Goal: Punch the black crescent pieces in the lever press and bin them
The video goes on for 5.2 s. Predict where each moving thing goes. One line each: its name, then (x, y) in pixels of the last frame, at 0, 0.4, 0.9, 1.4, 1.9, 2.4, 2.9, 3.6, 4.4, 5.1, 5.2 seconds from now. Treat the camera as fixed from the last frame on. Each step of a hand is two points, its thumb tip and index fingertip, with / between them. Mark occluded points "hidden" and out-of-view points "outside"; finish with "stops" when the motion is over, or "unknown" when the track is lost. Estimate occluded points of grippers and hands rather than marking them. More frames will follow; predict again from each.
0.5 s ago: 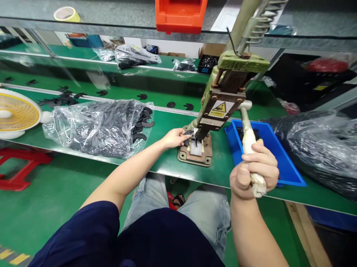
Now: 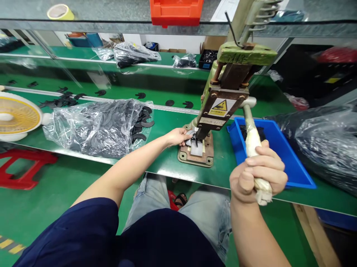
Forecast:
press lever with taped handle: (253, 144) (253, 143) (252, 142) (250, 142) (344, 81) outside stops
black crescent piece assembly: (191, 137) (191, 137) (191, 137) (190, 138) (190, 140) (191, 161) (189, 166) (194, 169) hidden hidden hidden
left hand: (194, 136)/(187, 137) (197, 138)/(191, 138) (195, 138)/(192, 136) (196, 138)/(193, 137) (193, 136)/(186, 139) (194, 158)/(183, 159) (190, 159)/(182, 158) (197, 164)/(190, 161) (183, 160)/(181, 163) stops
right hand: (244, 169)/(249, 171) (243, 169)/(248, 171) (243, 171)/(248, 171) (246, 168)/(249, 169) (321, 128)/outside (190, 164)/(192, 160) (194, 171)/(192, 165) (199, 173)/(197, 168) (236, 114)/(238, 116) unknown

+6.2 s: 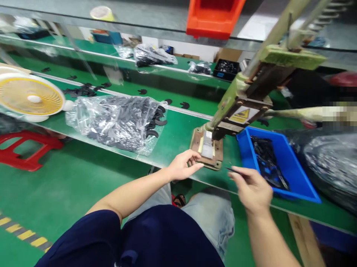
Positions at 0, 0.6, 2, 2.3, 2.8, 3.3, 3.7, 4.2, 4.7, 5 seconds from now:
press lever with taped handle: (321, 114) (321, 114) (269, 146) stops
thin black strip: (234, 171) (208, 178) (209, 142) stops
black crescent piece: hidden hidden hidden hidden (171, 128) (189, 138) (202, 139) stops
left hand: (200, 164)/(199, 159) (204, 182)/(206, 173) (204, 142)/(206, 143) (171, 124)/(172, 120) (166, 128)/(171, 123) (187, 141)/(185, 141) (204, 137)/(198, 139) (210, 141)/(206, 139) stops
right hand: (232, 171)/(233, 166) (209, 182)/(208, 176) (258, 170)/(261, 178) stops

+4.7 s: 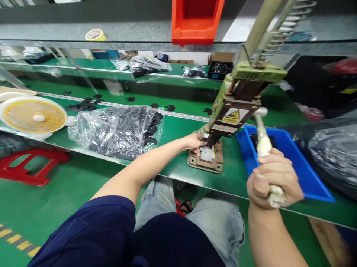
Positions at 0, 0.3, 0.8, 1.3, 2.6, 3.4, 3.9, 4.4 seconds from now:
black crescent piece: hidden hidden hidden hidden hidden (167, 135) (196, 142) (199, 144)
left hand: (209, 144)/(206, 143) (208, 145)/(205, 144) (207, 146)/(206, 144) (207, 145)/(204, 145) (171, 136)/(172, 135) (168, 138)/(165, 140) (201, 139)/(195, 142) (206, 143)/(196, 142)

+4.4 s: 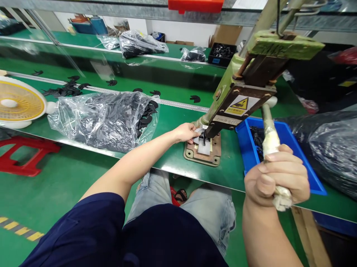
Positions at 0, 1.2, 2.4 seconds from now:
press lever with taped handle: (272, 143) (349, 97) (341, 92)
black crescent piece: (204, 139) (195, 139) (200, 170)
black crescent piece: (197, 136) (188, 139) (195, 171)
left hand: (205, 135)/(194, 133) (194, 136)/(185, 138) (200, 163)/(190, 165)
right hand: (265, 176)/(265, 179) (307, 143)/(341, 122) (200, 176)/(197, 172)

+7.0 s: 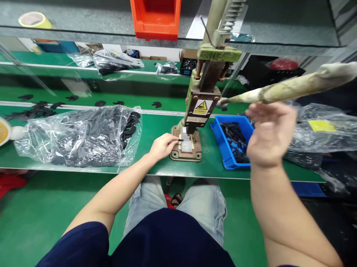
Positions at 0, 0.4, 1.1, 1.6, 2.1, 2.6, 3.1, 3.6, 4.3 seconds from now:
press lever with taped handle: (284, 90) (268, 105) (228, 131) (228, 130) (228, 129) (228, 132) (229, 132) (232, 132) (228, 130)
black crescent piece: hidden hidden hidden (139, 127) (162, 139) (176, 136) (183, 135) stops
left hand: (177, 142)/(179, 141) (181, 139)/(186, 138) (160, 132)/(161, 129) (140, 131)/(138, 131) (162, 137)/(163, 138) (180, 136)/(174, 138) (187, 136)/(181, 136) (187, 136)/(185, 136) (110, 135)/(115, 128)
right hand: (261, 126)/(262, 108) (284, 98)/(276, 105) (224, 156)/(227, 162) stops

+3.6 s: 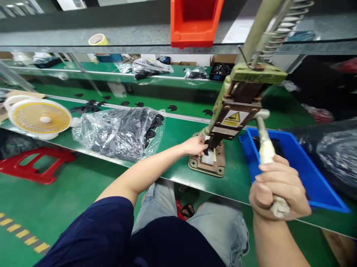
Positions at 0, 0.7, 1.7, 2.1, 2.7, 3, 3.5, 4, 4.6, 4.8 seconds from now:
press lever with taped handle: (267, 151) (260, 148) (260, 147) (260, 146) (260, 150) (259, 149) (258, 149) (257, 149) (291, 111) hidden
thin black strip: (204, 147) (204, 147) (204, 147) (204, 147) (204, 147) (204, 147) (204, 147) (204, 147) (197, 150) (198, 162)
black crescent piece: (206, 147) (203, 146) (203, 146) (203, 146) (203, 146) (203, 146) (203, 146) (203, 146) (197, 150) (199, 160)
black crescent piece: hidden hidden hidden (173, 140) (191, 141) (196, 142) (198, 142) (197, 145) (191, 151) (189, 161)
left hand: (206, 146)/(204, 144) (132, 134)/(137, 128) (150, 137)/(149, 136) (170, 142)/(174, 138) (192, 145)/(190, 141) (199, 143)/(194, 145) (201, 144)/(193, 146) (203, 145)/(194, 146) (195, 147)/(187, 152) (194, 157)/(186, 161)
right hand: (253, 178)/(257, 185) (252, 179)/(257, 185) (253, 178)/(257, 184) (252, 180)/(256, 183) (255, 180)/(257, 185) (256, 180)/(257, 185) (258, 180)/(260, 186) (258, 180)/(258, 187) (228, 162)/(236, 153) (198, 170)/(204, 162)

